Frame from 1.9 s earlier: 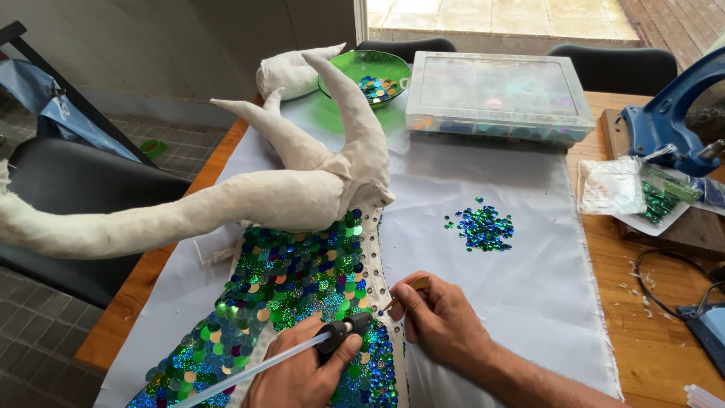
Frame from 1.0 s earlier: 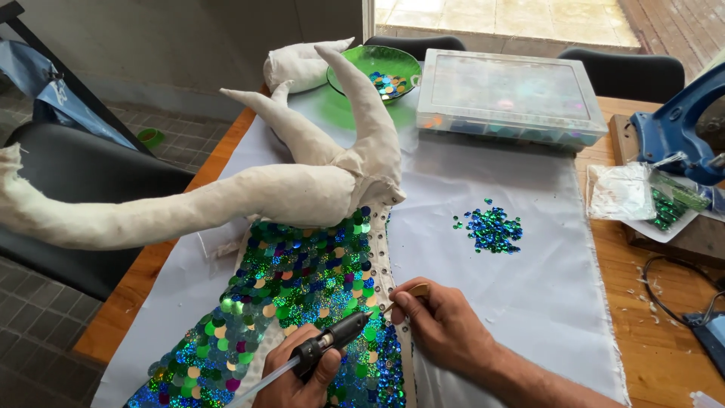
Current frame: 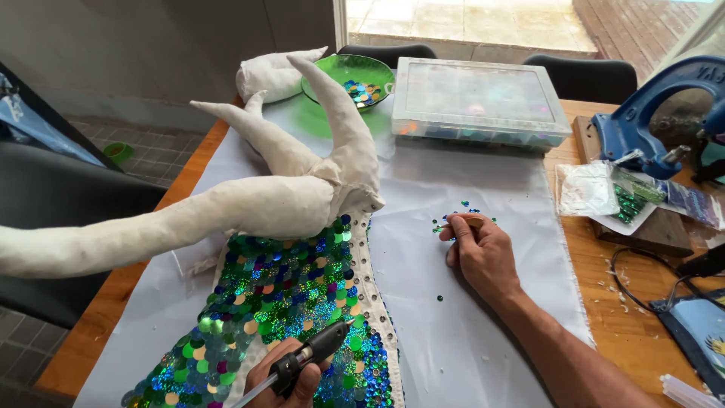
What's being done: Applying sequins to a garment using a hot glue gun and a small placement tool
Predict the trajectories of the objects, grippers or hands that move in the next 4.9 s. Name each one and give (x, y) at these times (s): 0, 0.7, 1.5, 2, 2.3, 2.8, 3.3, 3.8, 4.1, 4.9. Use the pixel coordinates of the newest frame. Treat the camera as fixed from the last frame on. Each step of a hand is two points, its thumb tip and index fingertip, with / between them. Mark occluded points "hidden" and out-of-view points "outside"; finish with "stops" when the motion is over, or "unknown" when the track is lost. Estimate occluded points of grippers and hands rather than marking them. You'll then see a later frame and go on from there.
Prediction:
black hot glue gun: (305, 355) (306, 353) (333, 348) (336, 346) (335, 346) (324, 348) (314, 353) stops
small wooden-handled placement tool: (462, 222) (465, 221) (432, 261) (421, 273) (416, 280) (403, 294) (394, 301) (433, 259) (482, 254) (464, 276)
small green sequin: hidden hidden (398, 281) (391, 297) (387, 305) (377, 320) hidden hidden hidden hidden
left hand: (314, 358)/(325, 361) (314, 358)/(317, 366) (353, 347)/(333, 361) (357, 346)/(337, 362) (358, 347)/(335, 362) (341, 351)/(323, 371) (325, 355)/(315, 374) (321, 358)/(322, 369) stops
right hand: (456, 218)/(448, 224) (458, 214)/(449, 224) (424, 254)/(415, 266) (413, 268)/(405, 280) (407, 274)/(398, 287) (391, 294)/(386, 313) (384, 303)/(378, 313) (432, 253)/(424, 262) (477, 248)/(470, 258) (455, 274)/(455, 289)

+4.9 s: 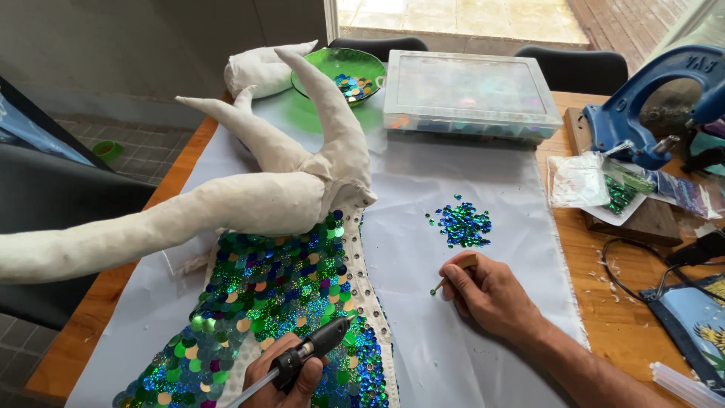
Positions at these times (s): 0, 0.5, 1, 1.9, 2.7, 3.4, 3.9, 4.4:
black hot glue gun: (305, 350) (305, 350) (330, 345) (337, 339) (311, 355) (305, 355) stops
small wooden-handled placement tool: (457, 269) (457, 264) (413, 283) (413, 286) (396, 298) (393, 302) (491, 221) (480, 224)
small green sequin: (433, 292) (431, 295) (386, 314) (389, 314) (368, 319) hidden hidden hidden
left hand: (317, 354)/(315, 365) (316, 352)/(313, 369) (347, 345)/(331, 361) (359, 342)/(329, 361) (324, 359)/(322, 371) (315, 358)/(328, 362) (317, 357)/(328, 360) (318, 360)/(327, 356)
right hand: (447, 267)/(447, 282) (448, 260)/(442, 274) (405, 281)/(397, 293) (403, 283)/(398, 298) (388, 299)/(377, 310) (387, 302)/(375, 311) (479, 219)/(475, 227) (471, 220)/(464, 227)

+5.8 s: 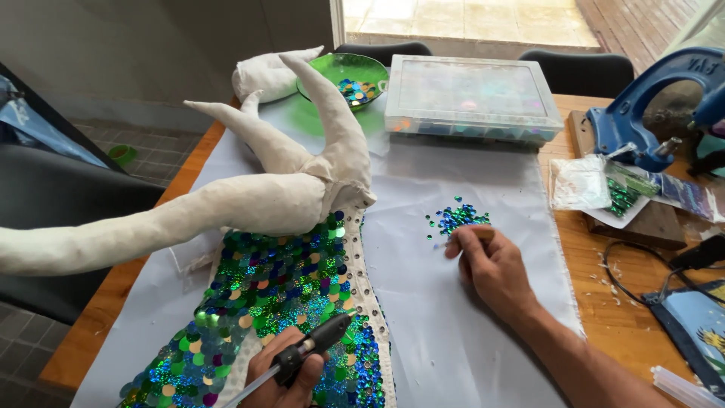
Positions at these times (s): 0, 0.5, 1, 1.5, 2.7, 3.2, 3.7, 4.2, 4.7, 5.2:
black hot glue gun: (306, 348) (329, 341) (338, 332) (321, 333) (306, 338) stops
small wooden-handled placement tool: (469, 237) (414, 293) (413, 295) (403, 295) (395, 301) (397, 298) (395, 302) (380, 325) (398, 330) (478, 231)
small blue sequin: (436, 247) (385, 314) (385, 317) (375, 319) hidden hidden hidden hidden hidden hidden
left hand: (318, 351)/(313, 363) (347, 342)/(328, 357) (354, 334)/(318, 361) (338, 337)/(319, 355) (315, 341)/(315, 354) (315, 343)/(311, 363) (315, 343)/(313, 361) (315, 342)/(314, 359) (315, 342)/(316, 355) (313, 343)/(326, 353)
right hand: (460, 232)/(452, 244) (408, 292)/(397, 301) (406, 292)/(395, 303) (394, 294)/(383, 307) (386, 301)/(376, 310) (388, 300)/(377, 308) (385, 303)/(373, 312) (381, 330)/(370, 325) (387, 331)/(377, 325) (467, 226)/(464, 239)

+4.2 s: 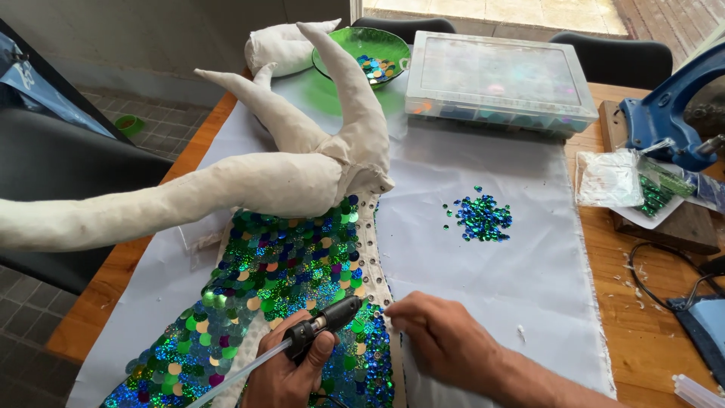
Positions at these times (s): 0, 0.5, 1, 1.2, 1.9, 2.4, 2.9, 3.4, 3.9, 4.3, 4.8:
black hot glue gun: (318, 324) (318, 325) (315, 327) (317, 327) (317, 326) (336, 336) (345, 330) (350, 334) (333, 338) (323, 337) (315, 339)
small wooden-handled placement tool: (399, 317) (417, 323) (504, 224) (500, 224) (500, 222) (439, 282) (424, 289) (421, 291) (414, 294) (411, 292) (466, 247)
small blue sequin: hidden hidden hidden hidden (462, 239) (407, 306) (395, 311) (394, 312) hidden hidden hidden
left hand: (328, 330)/(325, 346) (329, 329)/(328, 342) (326, 330)/(337, 340) (326, 332)/(337, 339) (327, 330)/(337, 339) (351, 337)/(323, 360) (362, 332)/(337, 350) (368, 337)/(335, 355) (344, 345)/(336, 361) (330, 343)/(342, 349) (323, 344)/(338, 346)
right hand: (400, 322)/(388, 316) (406, 323)/(394, 317) (492, 219)/(488, 232) (488, 219)/(484, 230) (488, 217)/(482, 229) (430, 277)/(426, 287) (412, 287)/(410, 304) (410, 289)/(407, 305) (404, 295)/(397, 306) (403, 295)/(396, 304) (458, 244)/(454, 256)

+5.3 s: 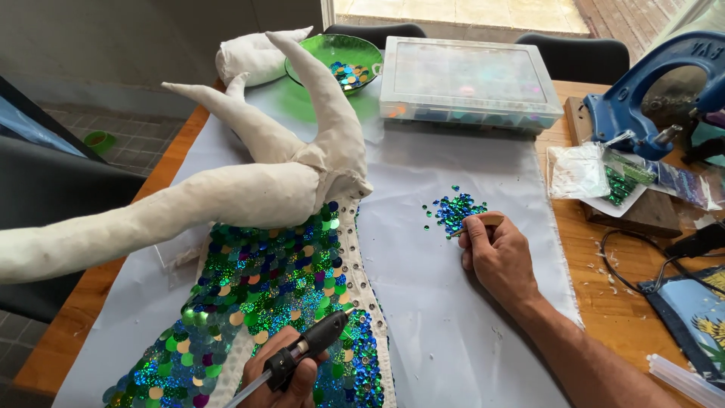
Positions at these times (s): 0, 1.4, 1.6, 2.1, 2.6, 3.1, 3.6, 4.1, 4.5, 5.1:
black hot glue gun: (301, 349) (301, 347) (304, 348) (326, 356) (337, 344) (334, 348) (330, 349) (315, 351) (296, 364) (296, 372)
small wooden-handled placement tool: (479, 222) (483, 222) (487, 223) (429, 274) (409, 296) (406, 297) (400, 301) (397, 300) (422, 281) (500, 215)
small green sequin: hidden hidden hidden (398, 299) (380, 322) (378, 322) (372, 325) hidden hidden hidden
left hand: (310, 354)/(324, 352) (311, 349)/(320, 352) (313, 355)/(325, 354) (344, 359)/(318, 379) (354, 346)/(319, 367) (354, 351)/(319, 376) (349, 353)/(321, 374) (328, 355)/(325, 369) (304, 368)/(321, 364) (288, 376)/(320, 373)
right hand: (468, 218)/(466, 229) (472, 220)/(469, 231) (474, 217)/(472, 228) (418, 272)/(415, 281) (396, 293)/(393, 313) (394, 296)/(391, 315) (389, 301)/(385, 314) (385, 301)/(382, 316) (415, 274)/(410, 285) (486, 212)/(482, 223)

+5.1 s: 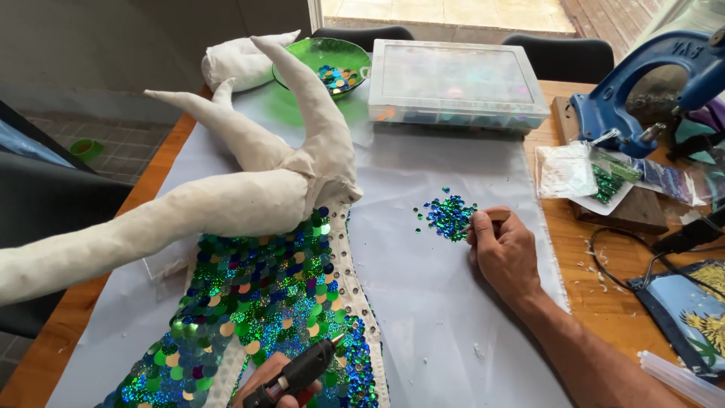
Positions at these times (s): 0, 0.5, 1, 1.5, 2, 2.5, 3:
black hot glue gun: (289, 380) (289, 380) (292, 376) (316, 376) (329, 356) (329, 352) (324, 360)
small wooden-handled placement tool: (489, 216) (491, 218) (496, 218) (450, 253) (403, 298) (400, 301) (395, 304)
small green sequin: hidden hidden hidden (416, 278) (375, 328) (375, 330) (367, 330)
left hand: (280, 384)/(314, 380) (301, 396)/(319, 390) (300, 384)/(315, 377) (331, 377)/(312, 396) (346, 355)/(308, 383) (343, 354)/(304, 383) (341, 360)/(307, 387)
right hand: (475, 214)/(471, 225) (479, 215)/(475, 226) (485, 210)/(482, 222) (440, 247)/(439, 259) (391, 297)/(387, 314) (388, 300)/(384, 318) (384, 304)/(382, 320)

